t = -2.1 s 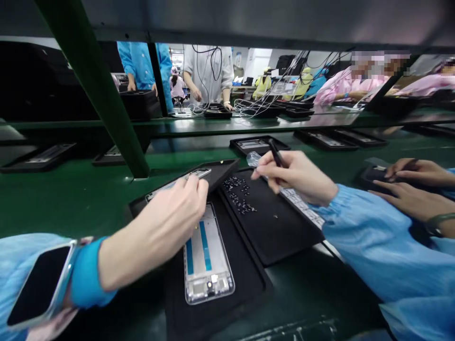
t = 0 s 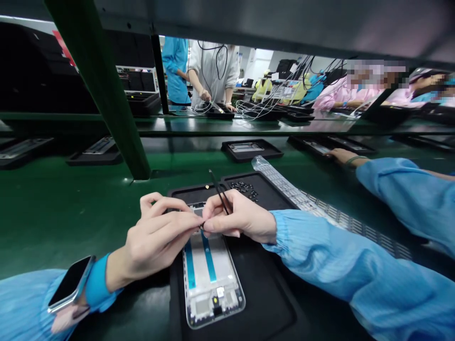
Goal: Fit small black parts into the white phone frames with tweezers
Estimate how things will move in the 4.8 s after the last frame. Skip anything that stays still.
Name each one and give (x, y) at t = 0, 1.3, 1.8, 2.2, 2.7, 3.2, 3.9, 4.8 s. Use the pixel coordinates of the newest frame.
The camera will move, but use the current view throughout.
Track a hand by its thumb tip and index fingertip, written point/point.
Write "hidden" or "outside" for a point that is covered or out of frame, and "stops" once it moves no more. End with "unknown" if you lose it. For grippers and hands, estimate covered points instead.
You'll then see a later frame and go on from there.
black tweezers: (221, 194) (226, 232) (233, 214) (234, 214) (232, 225) (233, 225) (225, 225) (236, 278)
small black part: (202, 225) (205, 228) (203, 225) (202, 220) (204, 222) (205, 221) (203, 220) (204, 241)
left hand: (191, 223)/(204, 224) (203, 229)/(204, 236) (203, 230)/(203, 238) (202, 223)/(201, 228) (204, 226)/(204, 232) (207, 225)/(205, 234) (203, 227)/(204, 235) (198, 247)/(215, 244)
right hand: (204, 235)/(207, 223) (218, 234)/(219, 215) (209, 225)/(220, 210) (206, 221)/(220, 211) (209, 226)/(222, 220) (211, 226)/(222, 220) (208, 229)/(212, 220) (210, 239)/(207, 248)

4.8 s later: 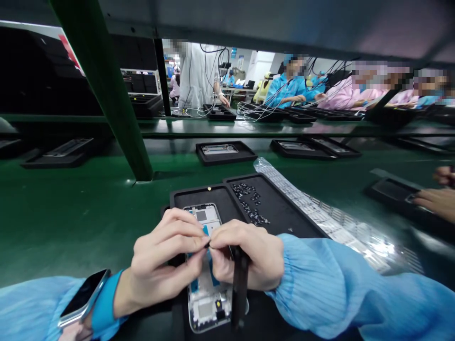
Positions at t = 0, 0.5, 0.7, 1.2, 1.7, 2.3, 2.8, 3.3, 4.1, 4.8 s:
black tweezers: (240, 282) (227, 296) (262, 273) (295, 187) (219, 197) (204, 192) (205, 202) (197, 211) (196, 193) (219, 179)
small black part: (208, 243) (205, 244) (228, 227) hidden hidden hidden hidden hidden hidden hidden
small black part: hidden hidden hidden hidden (206, 207) (192, 206) (191, 213) (192, 217) (191, 215) (191, 213)
left hand: (201, 249)/(218, 247) (208, 238)/(211, 250) (232, 213)/(227, 232) (258, 202)/(263, 206) (204, 210)/(205, 214) (186, 210)/(191, 204) (184, 214)/(187, 215) (184, 215)/(188, 215) (187, 218)/(192, 221) (181, 219)/(189, 219)
right hand: (213, 242)/(210, 250) (208, 247)/(206, 255) (236, 232)/(235, 244) (278, 202)/(276, 200) (212, 208)/(211, 209) (200, 201)/(199, 205) (202, 211)/(199, 213) (200, 214)/(199, 214) (200, 209)/(198, 212) (199, 177)/(202, 193)

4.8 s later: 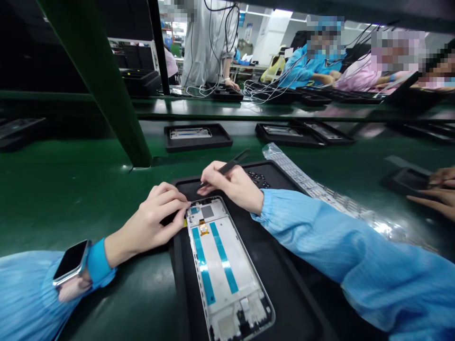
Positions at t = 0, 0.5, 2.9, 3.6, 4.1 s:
black tweezers: (227, 167) (214, 176) (317, 95) (251, 221) (283, 169)
black tray with phone frame: (198, 136) (198, 136) (237, 120) (138, 168) (49, 211)
left hand: (183, 210)/(192, 211) (184, 209)/(191, 212) (182, 98)/(189, 121) unknown
right hand: (204, 164)/(206, 182) (196, 190)/(201, 191) (299, 111)/(312, 110) (248, 224)/(258, 223) (272, 178)/(273, 182)

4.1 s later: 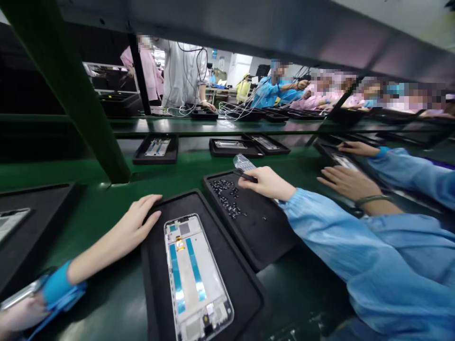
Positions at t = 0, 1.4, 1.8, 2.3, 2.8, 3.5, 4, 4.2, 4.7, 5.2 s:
black tweezers: (247, 176) (230, 185) (191, 204) (198, 214) (193, 219) (188, 225) (191, 203) (188, 203) (204, 195) (202, 199)
small black part: hidden hidden (178, 216) (183, 223) (183, 225) hidden hidden hidden (185, 223) (185, 223)
left hand: (159, 211)/(161, 199) (169, 210)/(174, 198) (174, 218)/(176, 222) (179, 228)/(184, 223) (179, 228)/(181, 226) (178, 230)/(186, 225) (181, 228)/(186, 232) stops
right hand: (239, 185)/(241, 188) (220, 192)/(221, 195) (181, 213)/(181, 216) (195, 220)/(193, 222) (196, 224)/(196, 224) (194, 228)/(194, 226) (193, 223)/(194, 222) (193, 223)/(194, 222) (185, 206)/(189, 205) (185, 209)/(191, 210)

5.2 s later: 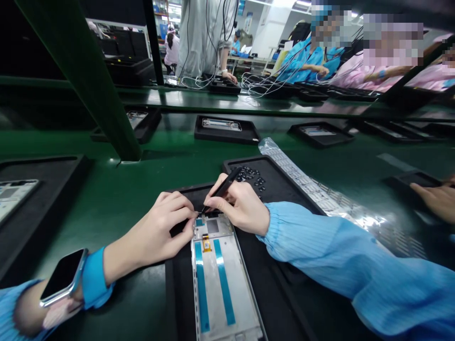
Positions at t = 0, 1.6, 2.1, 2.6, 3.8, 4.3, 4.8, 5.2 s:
black tweezers: (223, 189) hidden (218, 105) (248, 193) (270, 196) (273, 178) (215, 199) (212, 200)
black tray with phone frame: (225, 273) hidden (185, 158) (185, 119) (167, 122) stops
black tray with phone frame: (226, 128) (214, 126) (214, 106) (189, 206) (209, 280) (213, 286) stops
white phone frame: (221, 124) (207, 122) (199, 140) (178, 185) (189, 281) (191, 293) stops
small black part: hidden hidden hidden hidden hidden (254, 188) (192, 226) (187, 214)
right hand: (202, 200)/(208, 201) (213, 141)/(212, 136) (222, 120)/(221, 113) (259, 181)/(239, 183) (262, 204)/(257, 199) (256, 188)/(252, 189) (193, 221)/(195, 221) (190, 210)/(194, 214)

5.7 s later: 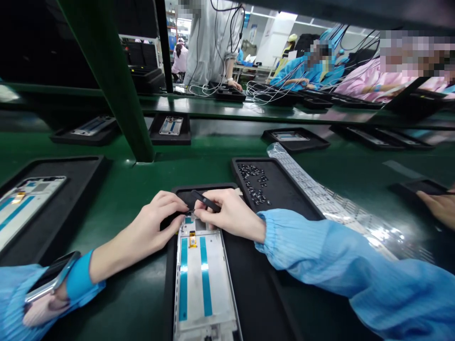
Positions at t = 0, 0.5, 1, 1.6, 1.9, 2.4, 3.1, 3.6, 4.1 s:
black tweezers: (206, 201) (209, 215) (206, 218) (194, 234) (201, 209) (196, 206) (212, 193) (211, 198) (214, 192)
white phone frame: (204, 278) (230, 283) stops
small black part: (191, 214) (192, 227) (191, 229) hidden hidden hidden (193, 227) stops
left hand: (183, 216)/(190, 213) (188, 229)/(191, 230) (187, 227)/(191, 228) (185, 236)/(193, 230) (191, 238)/(192, 238) (194, 238)/(190, 242) (186, 237)/(193, 238) (186, 236)/(193, 240) (185, 237)/(197, 231)
right hand: (200, 211)/(199, 215) (200, 223)/(198, 225) (200, 223)/(195, 226) (200, 233)/(194, 231) (200, 221)/(199, 224) (201, 222)/(197, 225) (192, 210)/(200, 206) (191, 214)/(198, 213) (195, 208)/(201, 209)

